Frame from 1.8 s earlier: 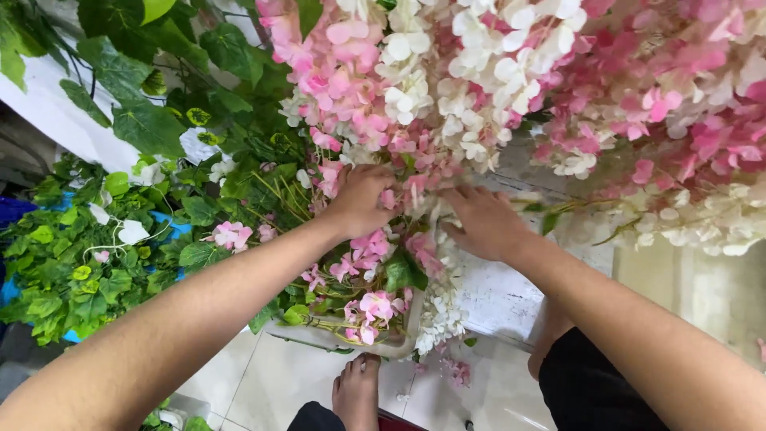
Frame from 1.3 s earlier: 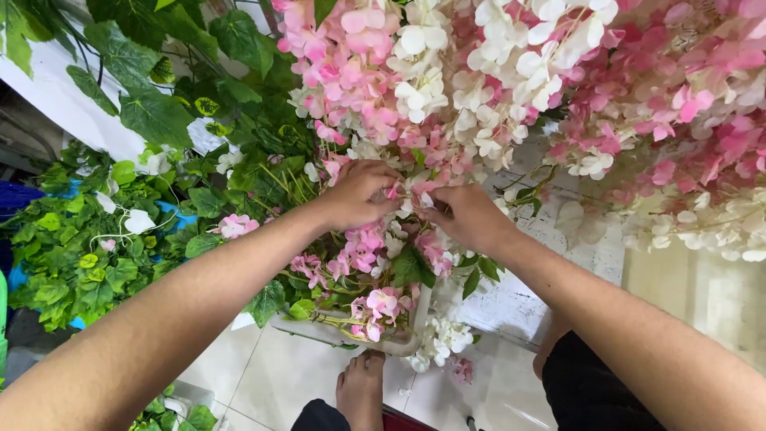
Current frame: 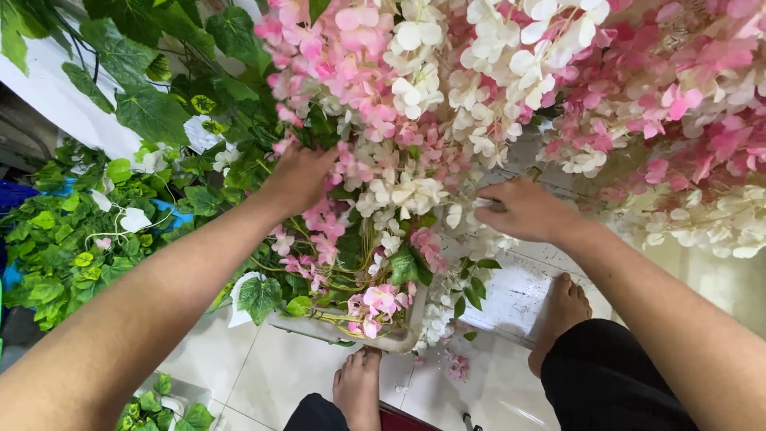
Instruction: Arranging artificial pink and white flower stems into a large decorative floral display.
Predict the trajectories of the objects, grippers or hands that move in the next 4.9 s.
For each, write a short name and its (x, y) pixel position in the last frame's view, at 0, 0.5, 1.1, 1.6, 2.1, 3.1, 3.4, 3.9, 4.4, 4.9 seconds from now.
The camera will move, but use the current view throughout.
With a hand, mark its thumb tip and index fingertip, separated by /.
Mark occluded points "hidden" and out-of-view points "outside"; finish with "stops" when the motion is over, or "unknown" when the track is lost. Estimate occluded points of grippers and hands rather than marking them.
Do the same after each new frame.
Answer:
white wisteria flower stem: (467, 249) (464, 249) (469, 265) (466, 248) (472, 235) (508, 265) (505, 294) (487, 309) (476, 318) (486, 317)
cream white blossom sprig: (402, 195) (412, 196) (398, 194) (388, 193) (374, 182) (392, 185) stops
left hand: (315, 182)/(336, 152) (385, 203)/(406, 167) (379, 215)/(392, 192) (385, 222)/(373, 190) (362, 219)/(348, 195) (470, 245)/(472, 228) (456, 301)/(464, 287) (444, 335)/(450, 323) (433, 361)/(439, 351) (431, 390)/(456, 364)
right hand: (476, 210)/(479, 207) (460, 206)/(459, 212) (411, 202)/(418, 198) (406, 188)/(408, 196) (434, 157)/(451, 176) (475, 189)/(491, 206) (512, 237)/(524, 247) (498, 275)/(519, 276) (486, 279)/(498, 285) (487, 276)/(486, 282)

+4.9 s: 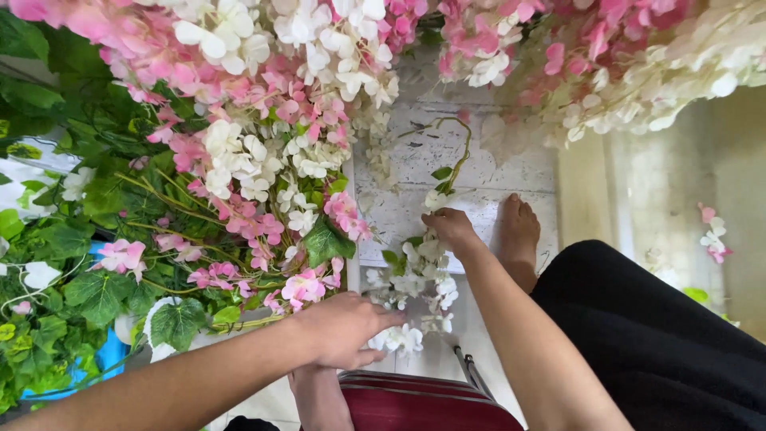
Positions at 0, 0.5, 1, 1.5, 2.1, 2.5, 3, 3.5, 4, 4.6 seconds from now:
white wisteria flower stem: (429, 260) (509, 271) (528, 253) (550, 227) (561, 234) (557, 237) (559, 240) (544, 217) (563, 155) (559, 174)
left hand: (376, 352)/(399, 318) (386, 263)/(396, 252) (416, 157)/(435, 116) (389, 76)/(408, 77) (371, 154)/(382, 153) (351, 151)/(377, 135) (355, 140)/(380, 121) (381, 56)/(409, 47) outside (306, 38)/(334, 42)
right hand: (427, 218)/(430, 224) (486, 215)/(495, 209) (501, 222)/(510, 210) (520, 172)/(529, 164) (529, 176)/(527, 170) (522, 174)/(522, 170) (530, 183)/(529, 168) (541, 182)/(540, 131) (543, 105)/(548, 47) (538, 153)/(560, 45)

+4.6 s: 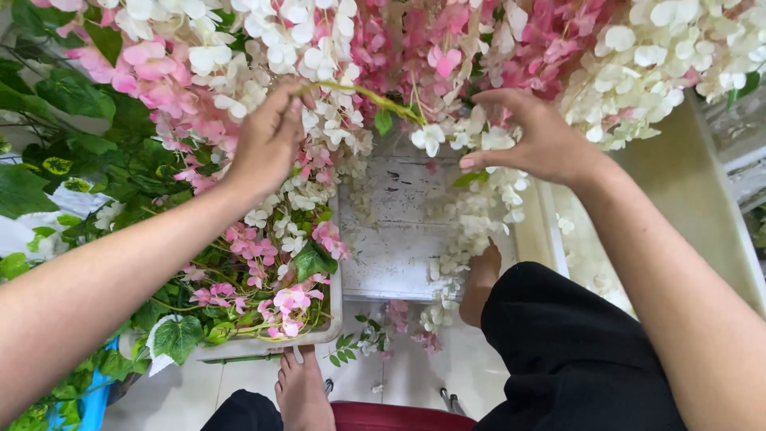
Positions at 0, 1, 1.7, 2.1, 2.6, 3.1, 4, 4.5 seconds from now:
white wisteria flower stem: (485, 186) (459, 212) (450, 249) (433, 241) (424, 231) (438, 237) (429, 235) (436, 238)
left hand: (299, 100)/(318, 102) (346, 142)/(343, 169) (368, 104)/(361, 130) (363, 74)/(358, 107) (343, 32)/(353, 56) (315, 29)/(348, 52) (348, 27)/(383, 14) (413, 77)/(401, 67)
right hand: (467, 171)/(476, 99) (403, 143)/(403, 154) (403, 89)/(406, 131) (345, 146)/(387, 109) (369, 108)/(389, 108) (373, 103)/(395, 110) (392, 81)/(400, 113) (392, 70)/(385, 112)

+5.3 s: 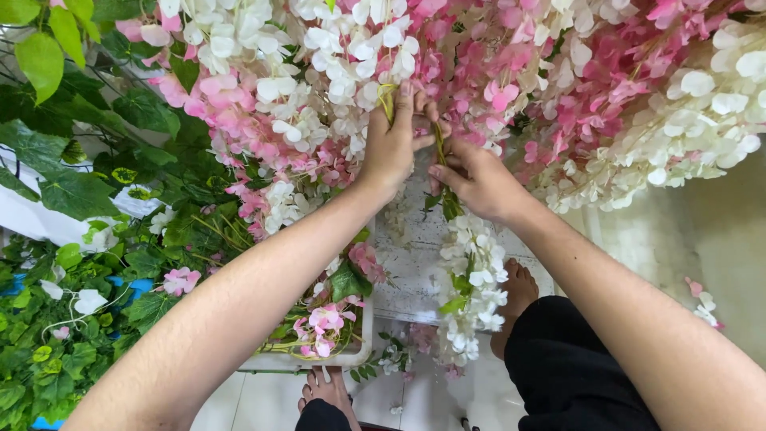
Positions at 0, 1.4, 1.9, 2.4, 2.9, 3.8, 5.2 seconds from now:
white wisteria flower stem: (469, 266) (467, 259) (445, 231) (417, 231) (450, 218) (450, 235) (411, 219)
left hand: (401, 81)/(425, 107) (380, 92)/(404, 122) (384, 67)/(408, 102) (350, 46)/(387, 84) (341, 35)/(379, 80) (371, 78)/(390, 113) outside
right hand: (434, 173)/(435, 168) (424, 181)/(433, 177) (421, 159)/(431, 151) (404, 162)/(395, 130) (422, 132)/(421, 114) (424, 163)/(415, 145) (423, 89)/(410, 69)

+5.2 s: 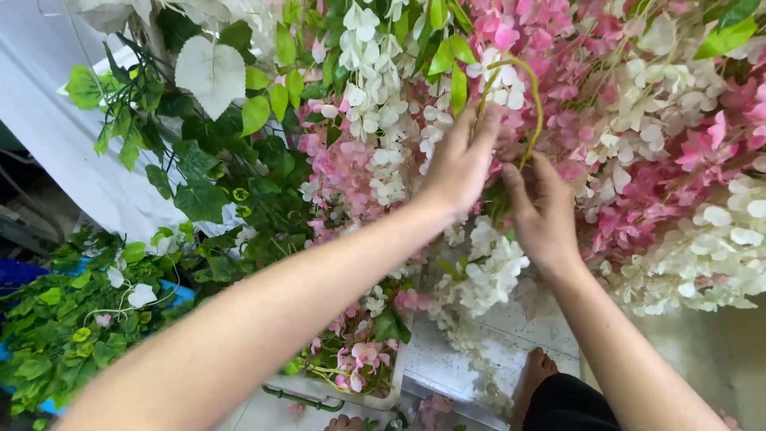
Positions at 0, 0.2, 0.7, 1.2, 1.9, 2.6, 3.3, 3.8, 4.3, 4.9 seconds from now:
white wisteria flower stem: (481, 266) (484, 270) (457, 249) (439, 203) (435, 124) (453, 111) (435, 123) (458, 109) (472, 68) (490, 61)
left hand: (505, 100)/(501, 101) (543, 115)/(513, 113) (516, 62)/(492, 65) (453, 64)/(436, 14) (463, 24)/outside outside (480, 18)/outside outside outside (486, 31)/outside
right hand: (510, 170)/(502, 155) (518, 167)/(505, 145) (486, 157)/(489, 125) (483, 2)/outside outside outside outside outside outside outside

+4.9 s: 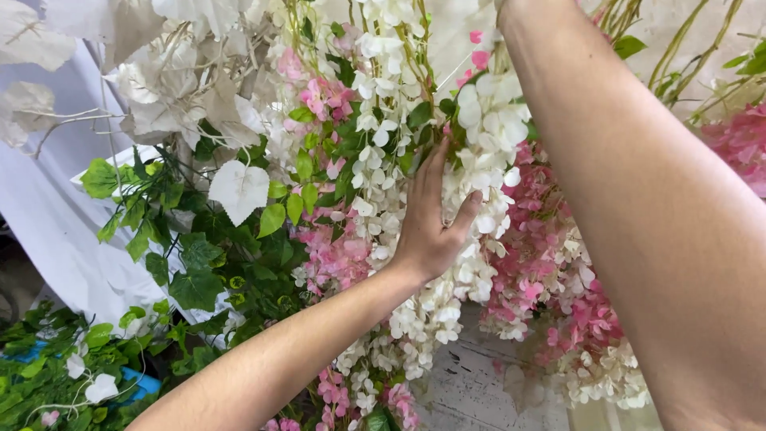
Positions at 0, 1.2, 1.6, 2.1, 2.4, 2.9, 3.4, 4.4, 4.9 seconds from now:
white wisteria flower stem: (479, 198) (445, 226) (426, 228) (420, 245) stops
small pink flower stem: outside outside outside outside outside outside outside outside (334, 421)
left hand: (481, 197)/(449, 139) (447, 219)/(428, 207) (438, 248)/(428, 219) (420, 286)/(402, 278) (374, 328)/(373, 311) (358, 349)/(365, 320) (344, 370)/(352, 342) outside (322, 387)/(319, 397)
right hand: (488, 105)/(486, 106) (454, 28)/(470, 27) (441, 116)/(472, 64) (435, 230)/(454, 211) (396, 325)/(393, 304) (389, 325)/(394, 305) (384, 328)/(386, 317) (336, 421)/(342, 414) (344, 387)/(352, 391)

